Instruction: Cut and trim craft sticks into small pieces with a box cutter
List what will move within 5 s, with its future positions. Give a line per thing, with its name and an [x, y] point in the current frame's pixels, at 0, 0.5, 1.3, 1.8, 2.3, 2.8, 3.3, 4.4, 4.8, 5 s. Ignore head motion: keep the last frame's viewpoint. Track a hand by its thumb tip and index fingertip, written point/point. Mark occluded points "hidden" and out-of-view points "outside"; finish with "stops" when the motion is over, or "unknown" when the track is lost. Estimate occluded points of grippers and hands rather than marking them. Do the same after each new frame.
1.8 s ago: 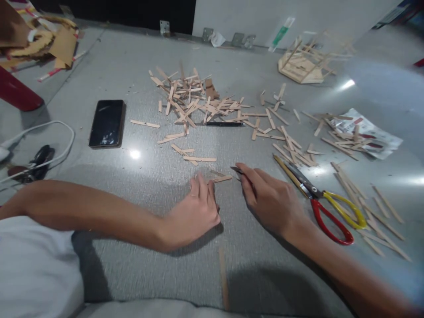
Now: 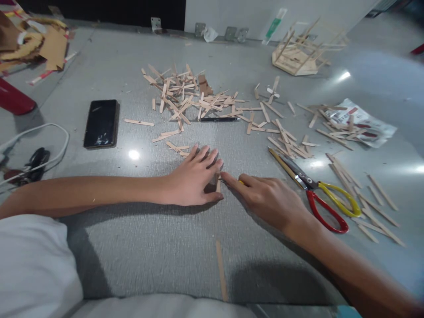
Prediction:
yellow box cutter: [255, 186] [263, 189] [257, 190] [255, 189] [255, 189] [258, 195] [268, 178] [272, 170] [255, 171] [266, 171]
wooden craft stick: [219, 181] [219, 173] [219, 178] [220, 179] [220, 178] [220, 179] [210, 178] [235, 161] [204, 176] [191, 172]
left hand: [225, 198]/[223, 162] [224, 189]/[216, 173] [227, 193]/[224, 165] [229, 194]/[223, 160] [230, 193]/[222, 161] [228, 192]/[222, 162] [218, 190]/[216, 161] [216, 165]/[224, 162] [190, 180]/[188, 189] [177, 178]/[183, 183]
right hand: [246, 186]/[224, 176] [246, 186]/[223, 175] [246, 186]/[225, 173] [241, 184]/[224, 167] [240, 187]/[224, 167] [239, 189]/[223, 171] [256, 176]/[239, 154] [244, 168]/[230, 152] [245, 171]/[239, 161] [256, 169]/[249, 166]

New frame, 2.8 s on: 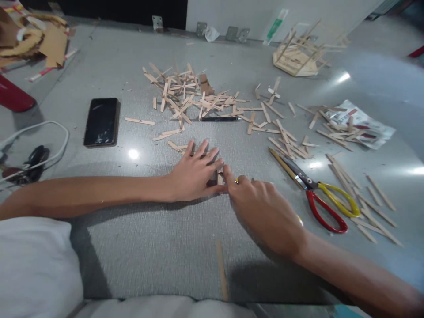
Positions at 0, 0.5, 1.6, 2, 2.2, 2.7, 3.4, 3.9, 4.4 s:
yellow box cutter: [258, 195] [268, 178] [272, 170] [255, 171] [266, 171] [227, 187] [256, 175] [252, 214] [241, 225]
wooden craft stick: [220, 178] [210, 178] [236, 161] [205, 175] [192, 172] [187, 183] [192, 190] [195, 203] [194, 203]
left hand: [229, 191]/[223, 162] [218, 190]/[216, 160] [217, 164]/[225, 162] [190, 180]/[189, 188] [177, 177]/[184, 182] [172, 178]/[180, 183] [179, 188]/[181, 192] [185, 191]/[177, 199] [185, 191]/[176, 199]
right hand: [239, 189]/[224, 170] [257, 176]/[239, 154] [244, 168]/[231, 152] [245, 171]/[240, 161] [257, 169]/[250, 166] [228, 166]/[216, 162] [236, 188]/[235, 175] [208, 203]/[203, 198] [205, 208]/[194, 203]

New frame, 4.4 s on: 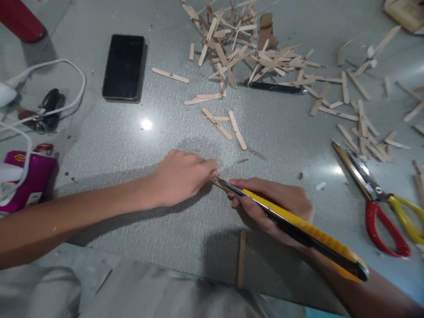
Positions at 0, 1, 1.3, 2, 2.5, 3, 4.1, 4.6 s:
yellow box cutter: [295, 228] [293, 243] [289, 252] [283, 259] [328, 245] [305, 238] [285, 241] [284, 240]
wooden craft stick: [221, 185] [216, 193] [213, 199] [214, 199] [228, 182] [215, 183] stops
left hand: [213, 171]/[200, 177] [207, 182]/[195, 191] [208, 183]/[194, 190] [209, 182]/[197, 188] [216, 176]/[212, 184] [212, 181]/[214, 183] [209, 179]/[208, 183] [206, 177]/[207, 183]
right hand: [239, 195]/[228, 187] [234, 198]/[227, 197] [228, 206]/[222, 205] [226, 209]/[218, 211] [265, 193]/[251, 189] [239, 195]/[231, 193] [229, 196]/[221, 198] [226, 194]/[222, 198]

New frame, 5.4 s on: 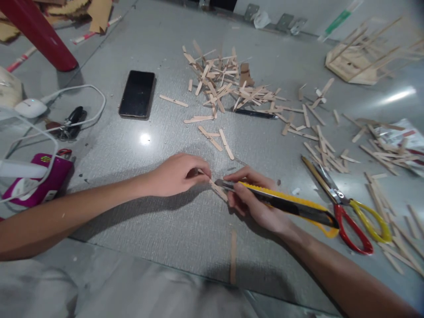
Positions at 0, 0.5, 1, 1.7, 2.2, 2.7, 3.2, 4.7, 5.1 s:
yellow box cutter: [282, 203] hidden hidden [241, 242] [244, 245] [260, 232] [239, 252] [265, 230] [264, 224]
wooden craft stick: [218, 190] [214, 191] [206, 195] [204, 194] [204, 194] [208, 193] [210, 195] [205, 194] [208, 198]
left hand: [209, 179]/[208, 184] [208, 184]/[190, 191] [204, 188]/[187, 194] [204, 189]/[189, 196] [205, 189]/[188, 195] [205, 185]/[191, 193] [208, 187]/[192, 194] stops

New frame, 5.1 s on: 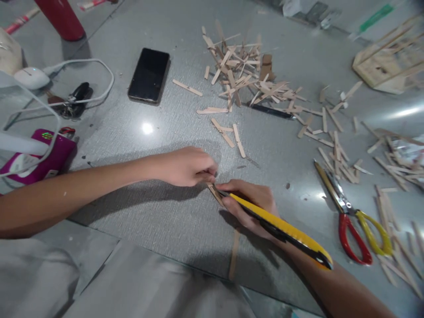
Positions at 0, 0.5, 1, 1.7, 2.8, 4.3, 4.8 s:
yellow box cutter: [276, 227] [280, 210] [274, 200] [266, 188] [253, 199] [260, 197] [259, 195]
wooden craft stick: [215, 193] [224, 181] [231, 154] [238, 166] [221, 175] [225, 176] [226, 174]
left hand: [214, 181]/[201, 185] [222, 168]/[200, 176] [214, 146]/[207, 162] [224, 170]/[212, 175] [211, 169]/[200, 183] [219, 172]/[205, 185] [219, 171]/[207, 184]
right hand: [223, 200]/[216, 194] [240, 195]/[238, 184] unknown

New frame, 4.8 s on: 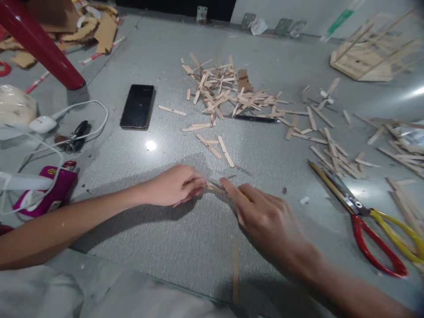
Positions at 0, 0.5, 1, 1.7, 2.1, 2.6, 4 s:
yellow box cutter: [252, 205] [265, 180] [268, 183] stops
wooden craft stick: [213, 187] [216, 188] [216, 188] [217, 190] [216, 191] [217, 198] [209, 202]
slim gold and black craft knife: [331, 186] [331, 186] [331, 186] [323, 180] [315, 177] [342, 208] [256, 235]
scissors with red and yellow handles: [359, 209] [359, 209] [362, 207] [377, 212] [365, 213] [352, 209] [352, 209]
left hand: [207, 185]/[196, 200] [208, 184]/[193, 198] [207, 183]/[193, 197] [205, 184]/[194, 198] [206, 185]/[195, 198] [209, 190]/[197, 205] [203, 196]/[190, 206]
right hand: [243, 197]/[223, 183] [256, 179]/[245, 160] [365, 189]/[365, 207] [320, 182]/[310, 176] [314, 179]/[304, 175] [295, 171]/[280, 183] [221, 211]/[219, 219]

